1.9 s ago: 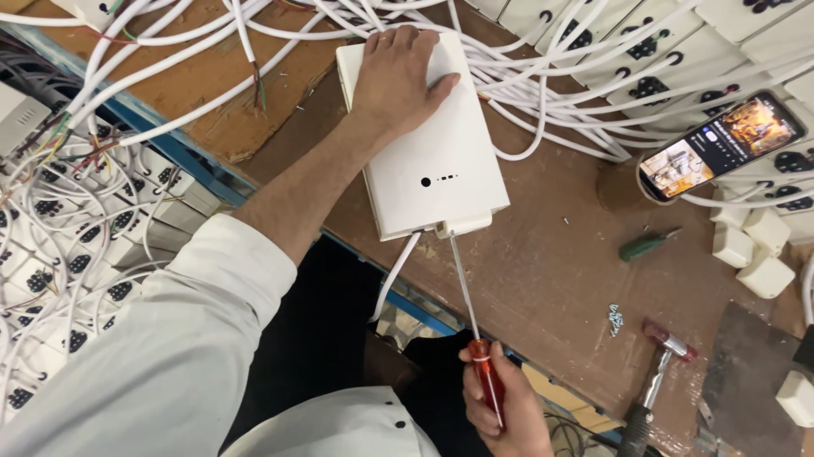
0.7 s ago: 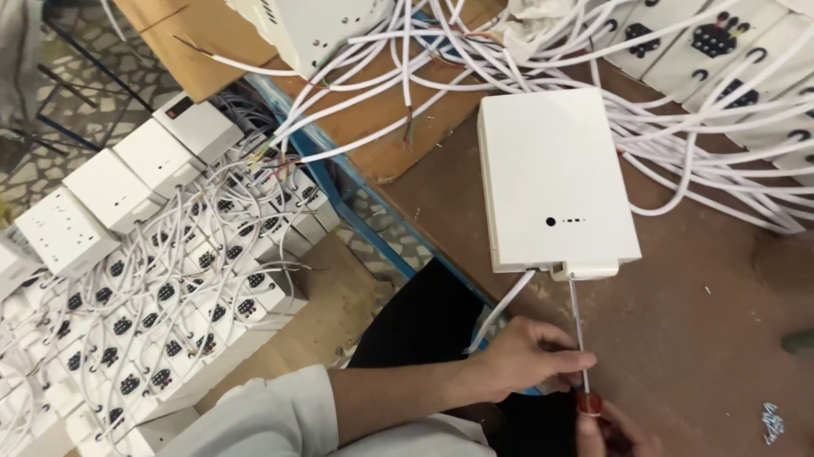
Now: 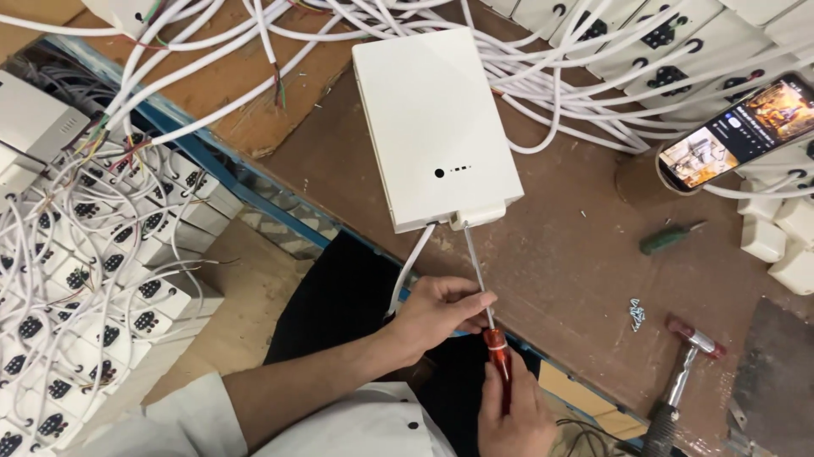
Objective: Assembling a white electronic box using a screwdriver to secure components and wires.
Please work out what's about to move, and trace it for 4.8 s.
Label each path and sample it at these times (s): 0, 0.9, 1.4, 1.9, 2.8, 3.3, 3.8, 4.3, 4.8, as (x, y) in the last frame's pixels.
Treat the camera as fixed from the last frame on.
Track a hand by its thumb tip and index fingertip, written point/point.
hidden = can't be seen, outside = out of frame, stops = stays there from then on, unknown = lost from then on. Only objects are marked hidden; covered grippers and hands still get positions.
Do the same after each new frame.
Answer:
red-handled screwdriver: (493, 336) (496, 341) (490, 341) (489, 344) (508, 351) (495, 342) stops
left hand: (487, 298)/(490, 304) (484, 291)/(492, 302) (480, 289)/(491, 296) (476, 284)/(492, 290) (483, 280)/(496, 285) (474, 276)/(487, 282) (473, 271)/(484, 279) (474, 265)/(453, 219) (466, 258)/(466, 228)
right hand: (493, 365)/(508, 347) (495, 364)/(512, 343) (493, 371)/(508, 342) (489, 368)/(501, 341) (512, 370)/(498, 345) (509, 358)/(506, 332) (500, 363)/(509, 335) (489, 362)/(508, 339) (510, 362)/(490, 336)

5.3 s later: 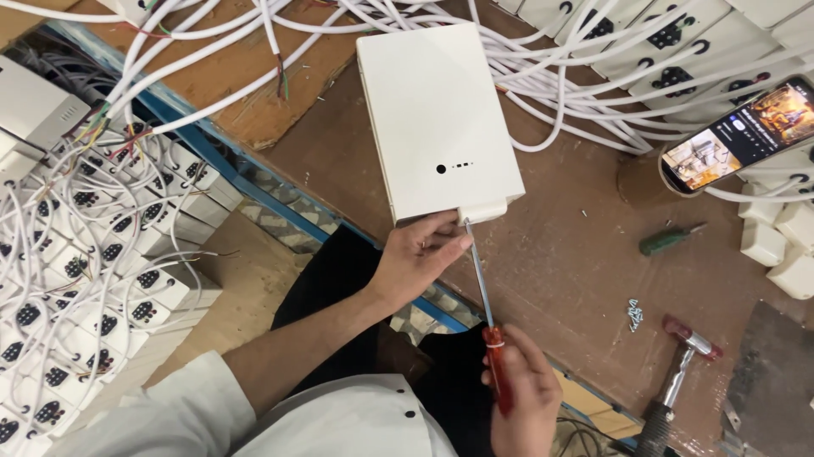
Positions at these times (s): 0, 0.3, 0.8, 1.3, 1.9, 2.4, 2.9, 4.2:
right hand: (510, 352)/(511, 327) (519, 347)/(489, 331) (493, 349)/(510, 331) (514, 346)/(486, 330) (531, 350)/(507, 332) (503, 348)/(502, 328) (557, 351)/(515, 328) (495, 346)/(512, 331)

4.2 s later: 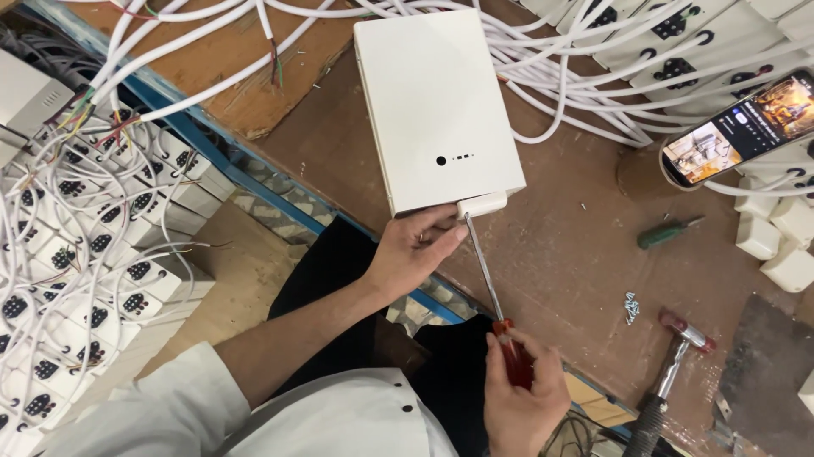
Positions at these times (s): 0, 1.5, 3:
red-handled screwdriver: (502, 328) (491, 332) (487, 365)
left hand: (462, 235)/(464, 212) (461, 236)/(463, 215) (448, 244)/(462, 251)
right hand: (492, 342)/(508, 326) (521, 338)/(500, 325) (484, 382)/(492, 362)

